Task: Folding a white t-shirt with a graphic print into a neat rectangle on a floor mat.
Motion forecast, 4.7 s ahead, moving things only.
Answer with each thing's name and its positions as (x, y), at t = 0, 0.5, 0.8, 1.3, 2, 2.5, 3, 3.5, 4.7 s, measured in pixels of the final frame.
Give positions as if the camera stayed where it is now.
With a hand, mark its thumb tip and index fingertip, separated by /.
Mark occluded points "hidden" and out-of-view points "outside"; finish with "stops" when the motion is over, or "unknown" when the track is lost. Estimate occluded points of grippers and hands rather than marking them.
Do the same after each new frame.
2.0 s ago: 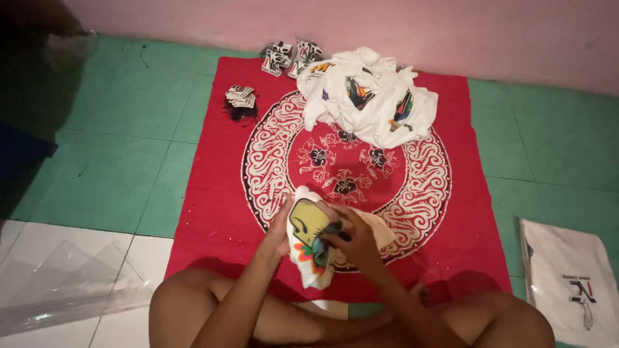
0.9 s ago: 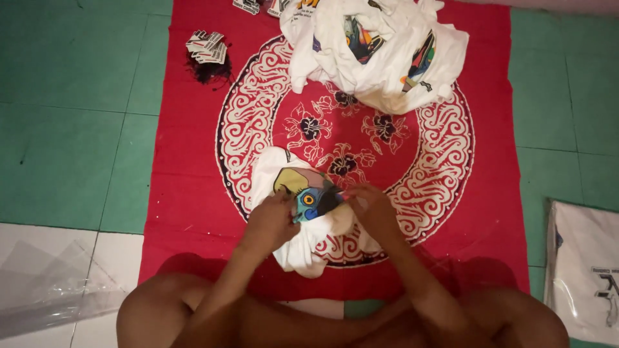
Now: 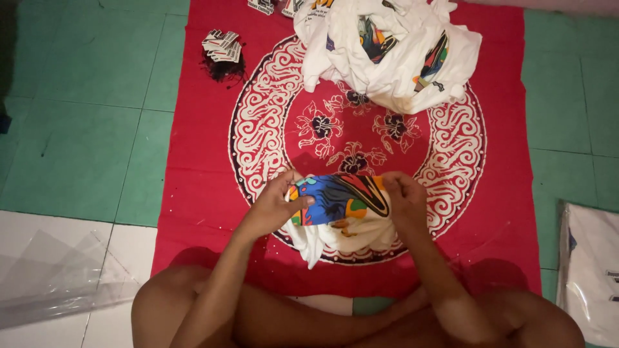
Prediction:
white t-shirt with cassowary print: (339, 211) (344, 213) (348, 224) (341, 213) (342, 216) (342, 213) (343, 214) (342, 216) (344, 210)
left hand: (312, 200)/(309, 190) (312, 175)/(316, 193) (326, 226)/(327, 195) (325, 198)/(328, 182) (307, 181)/(299, 168) (311, 224)/(313, 184) (303, 217)/(298, 188) (287, 196)/(295, 186) (307, 187)/(305, 178)
right hand: (387, 174)/(378, 182) (369, 200)/(374, 169) (381, 222)/(366, 191) (355, 203)/(357, 179) (392, 185)/(392, 171) (342, 229)/(337, 212) (393, 204)/(391, 195) (392, 183)/(392, 177) (384, 191)/(386, 180)

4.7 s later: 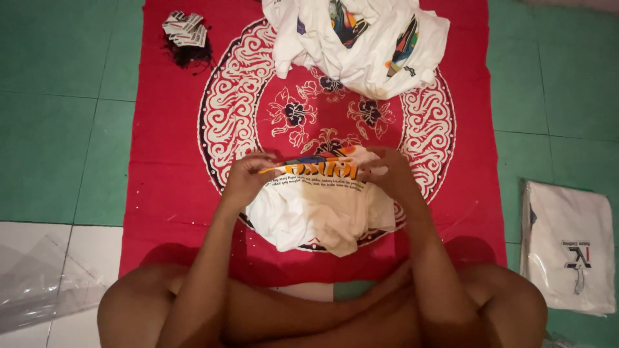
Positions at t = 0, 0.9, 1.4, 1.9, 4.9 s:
white t-shirt with cassowary print: (321, 196) (314, 203) (314, 199) (314, 213) (303, 180)
left hand: (282, 174)/(279, 165) (281, 187)/(275, 172) (289, 188)/(286, 169) (263, 211)/(261, 182) (296, 217)/(286, 188)
right hand: (360, 175)/(361, 165) (364, 175)/(371, 171) (346, 173)/(356, 154) (347, 192)/(353, 166) unknown

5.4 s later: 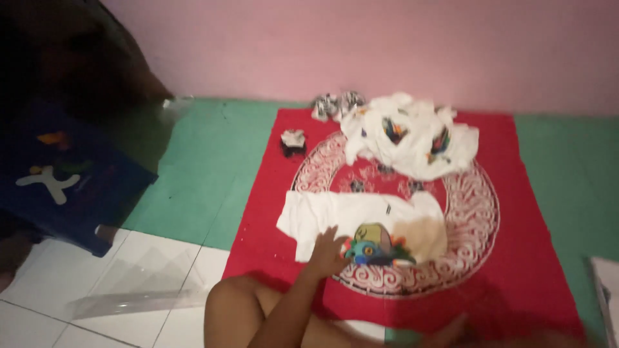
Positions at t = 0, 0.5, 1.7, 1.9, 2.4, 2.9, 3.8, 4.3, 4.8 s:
white t-shirt with cassowary print: (366, 230) (360, 226) (362, 225) (360, 227) (363, 228) (360, 250) (367, 248) stops
left hand: (351, 261)/(348, 237) (356, 242)/(350, 240) (359, 220)/(353, 203) (353, 225)/(357, 216) (331, 253)/(335, 245) (328, 269)/(328, 270) (328, 254)/(326, 252) (335, 292)/(334, 235) (339, 265)/(331, 231)

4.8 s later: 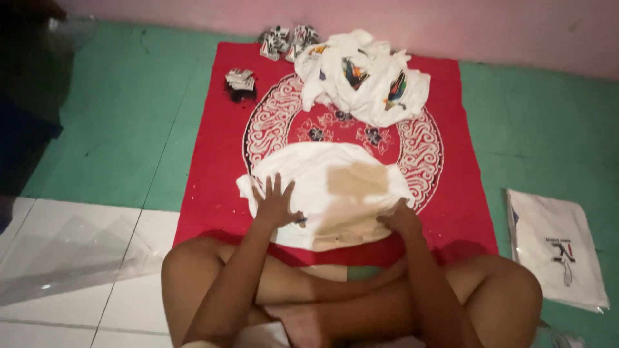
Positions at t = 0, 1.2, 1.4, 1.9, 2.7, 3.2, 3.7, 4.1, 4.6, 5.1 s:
white t-shirt with cassowary print: (327, 193) (337, 185) (337, 189) (378, 124) (450, 28) (445, 12) (437, 9) (495, 1) (510, 44) (399, 121)
left hand: (303, 216)/(293, 182) (323, 203)/(322, 194) (308, 194)/(314, 177) (241, 31)/(246, 18) outside outside unknown
right hand: (375, 216)/(405, 199) (375, 225)/(378, 212) (410, 183)/(410, 179) (523, 61)/(525, 53) outside outside outside outside outside outside

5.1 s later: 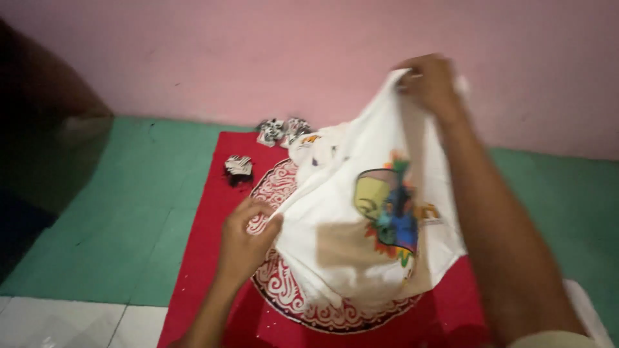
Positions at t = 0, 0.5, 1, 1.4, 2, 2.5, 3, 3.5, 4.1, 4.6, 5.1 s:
white t-shirt with cassowary print: (377, 208) (304, 236) (305, 242) (306, 243) (306, 245) (322, 233) (340, 205) (335, 116) (321, 233) (317, 244) (316, 235)
left hand: (276, 217)/(275, 220) (215, 260)/(211, 265) (209, 278)/(204, 276) (204, 275)/(199, 278) (205, 284)/(199, 292) (179, 211)/(185, 211) (154, 145)/(150, 147) (155, 66)/(152, 50) (203, 277)/(202, 273) (235, 325)/(211, 317) (221, 299)/(219, 294)
right hand: (406, 84)/(392, 79) (325, 253)/(330, 241) (382, 280)/(400, 277) (402, 258)/(407, 257) (404, 300)/(416, 296) (463, 234)/(462, 235) (540, 171)/(546, 162) (542, 115)/(556, 98) (457, 287)/(454, 284) (442, 319)/(438, 306) (438, 293)/(444, 292)

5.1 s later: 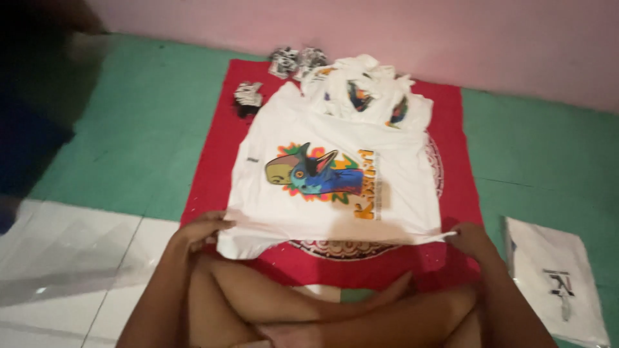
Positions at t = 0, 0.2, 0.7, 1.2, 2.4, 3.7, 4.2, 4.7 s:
white t-shirt with cassowary print: (331, 176) (334, 168) (334, 158) (336, 155) (337, 189) (337, 208) (341, 212) (344, 209)
left hand: (238, 224)/(236, 220) (240, 194)/(240, 193) (249, 163)/(237, 160) (242, 182)/(240, 180) (235, 216)/(230, 213) (276, 252)/(276, 209) (260, 238)/(256, 195) (248, 216)/(237, 210)
right hand: (446, 241)/(453, 241) (450, 212)/(447, 213) (420, 181)/(433, 181) (428, 205)/(437, 205) (438, 252)/(443, 246) (430, 232)/(431, 218) (436, 264)/(436, 240) (302, 235)/(308, 220)

